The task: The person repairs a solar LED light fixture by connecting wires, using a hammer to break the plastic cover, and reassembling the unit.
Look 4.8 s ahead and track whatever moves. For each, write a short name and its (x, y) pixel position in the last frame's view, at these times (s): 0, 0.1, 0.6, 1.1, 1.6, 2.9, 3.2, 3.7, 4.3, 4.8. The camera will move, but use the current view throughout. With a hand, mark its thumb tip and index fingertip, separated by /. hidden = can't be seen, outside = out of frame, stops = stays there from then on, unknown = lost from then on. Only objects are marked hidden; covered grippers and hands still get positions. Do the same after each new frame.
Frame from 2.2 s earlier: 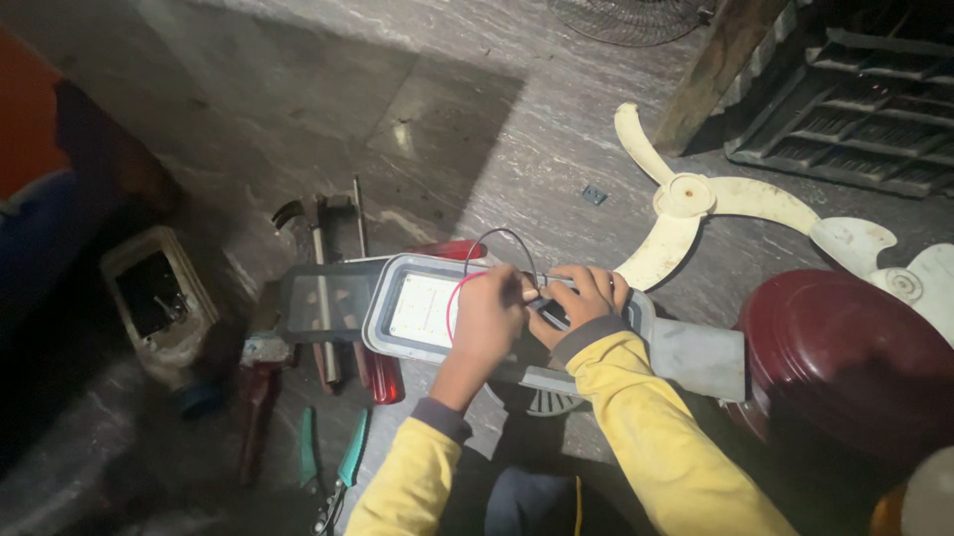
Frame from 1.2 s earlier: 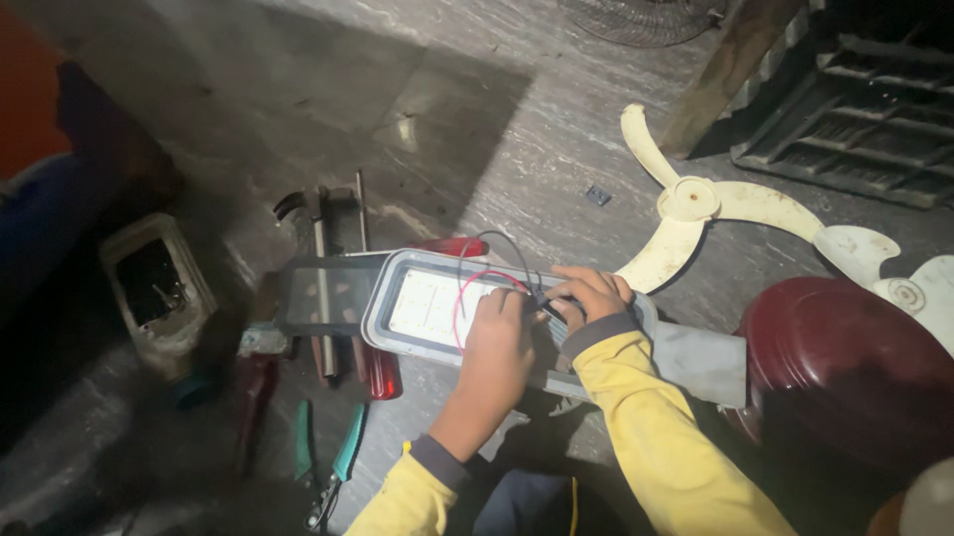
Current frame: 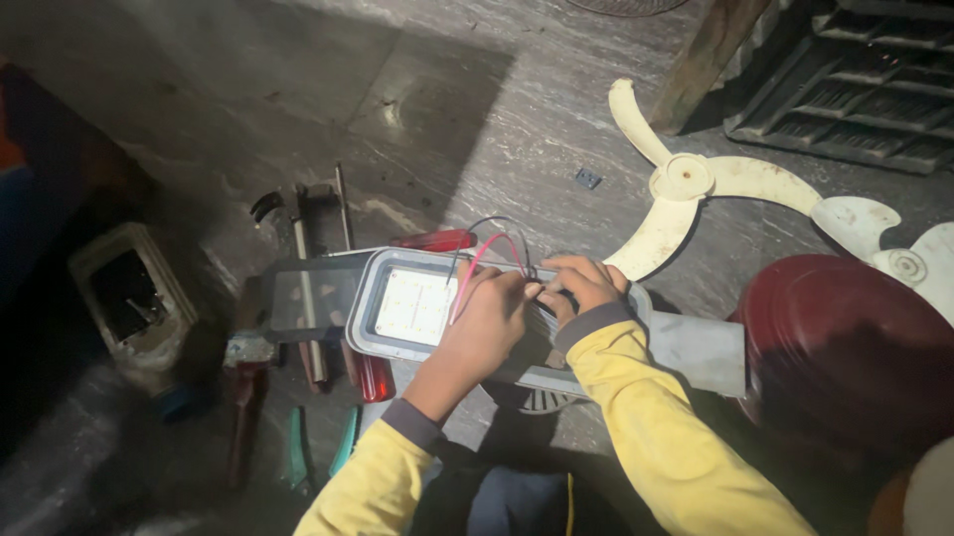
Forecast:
LED driver with red and black wires: (537, 301) (538, 300) (546, 285) (557, 296) (568, 294) (566, 333) (577, 333) (551, 318) (561, 330) (565, 324)
left hand: (531, 295)/(520, 299) (527, 298)/(526, 283) (529, 293)/(529, 284) (547, 294)/(548, 294) (557, 313)/(565, 295) (521, 325)/(530, 308) (526, 344)/(530, 339) (548, 390)/(585, 340) (543, 390)/(579, 359) (564, 389)/(602, 370)
right hand: (543, 299)/(552, 293) (546, 301)/(553, 293) (567, 300)/(564, 296) (571, 301)/(559, 277) (556, 278)/(567, 245) (605, 355)/(591, 328) (607, 354)/(603, 344) (597, 338)/(596, 336) (624, 347)/(607, 340) (632, 340)/(619, 306)

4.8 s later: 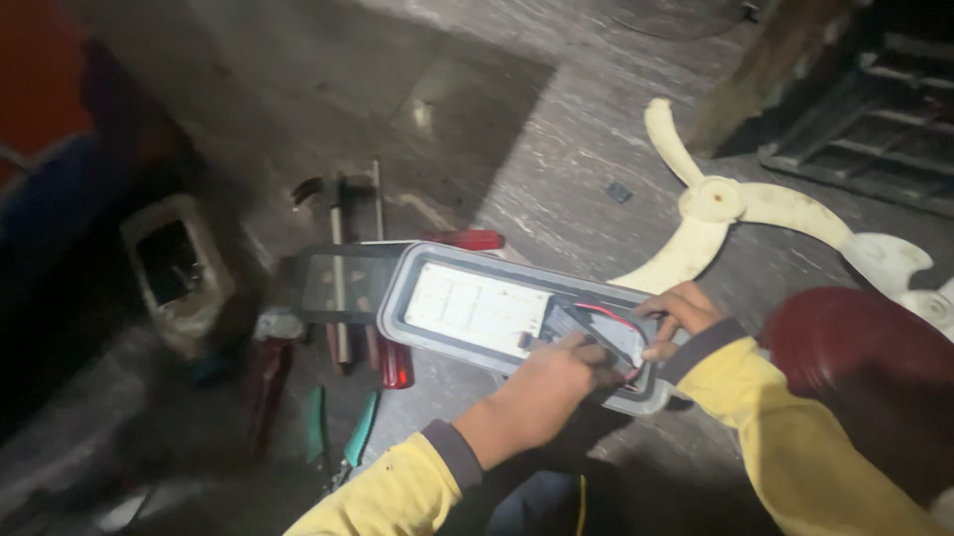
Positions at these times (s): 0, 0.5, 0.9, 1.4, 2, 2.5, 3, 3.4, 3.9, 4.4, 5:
black printed glass cover: (346, 283) (346, 283) (346, 283) (339, 281) (263, 191) (507, 304) (511, 321) (519, 323) (519, 324) (520, 324) (527, 319)
left hand: (580, 397)/(619, 383) (568, 415)/(591, 376) (394, 249)/(393, 220) (406, 290)/(404, 281) (343, 246)/(305, 151) (481, 374)/(546, 270) (480, 391)/(551, 306) (497, 395)/(561, 309) (499, 391)/(547, 310) (616, 368)/(609, 293) (593, 346)/(593, 287)
right hand: (649, 357)/(640, 322) (652, 336)/(620, 299) (673, 324)/(636, 290) (697, 312)/(735, 271) (701, 300)/(681, 284) (779, 290)/(691, 272) (771, 288)/(684, 273) (757, 286)/(675, 275) (757, 272)/(698, 257) (730, 264)/(672, 254) (681, 255)/(613, 234)

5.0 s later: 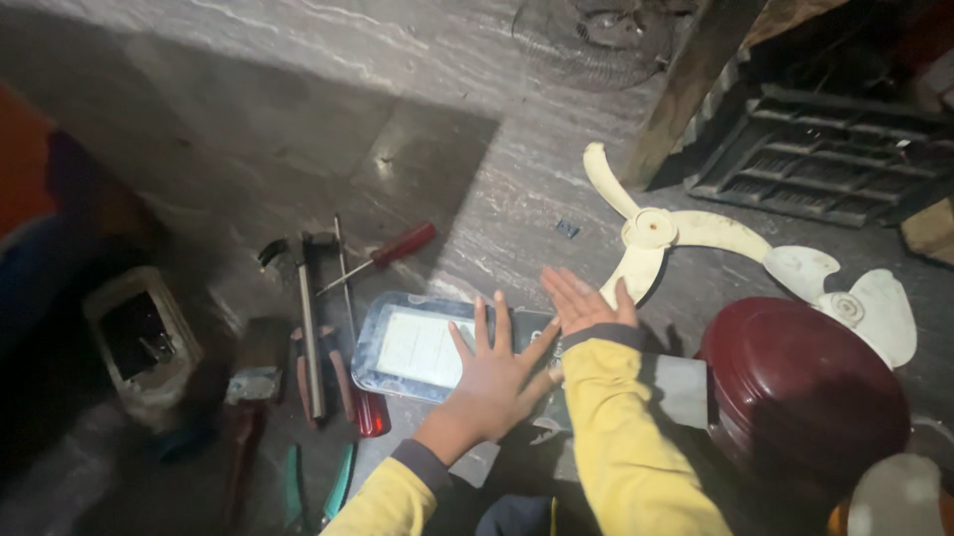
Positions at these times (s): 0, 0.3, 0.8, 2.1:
left hand: (556, 376)/(551, 320) (577, 372)/(544, 368) (661, 472)/(628, 477) (477, 443)/(513, 325)
right hand: (627, 282)/(565, 268) (592, 274)/(549, 263) (573, 289)/(564, 279) (574, 298)/(571, 347)

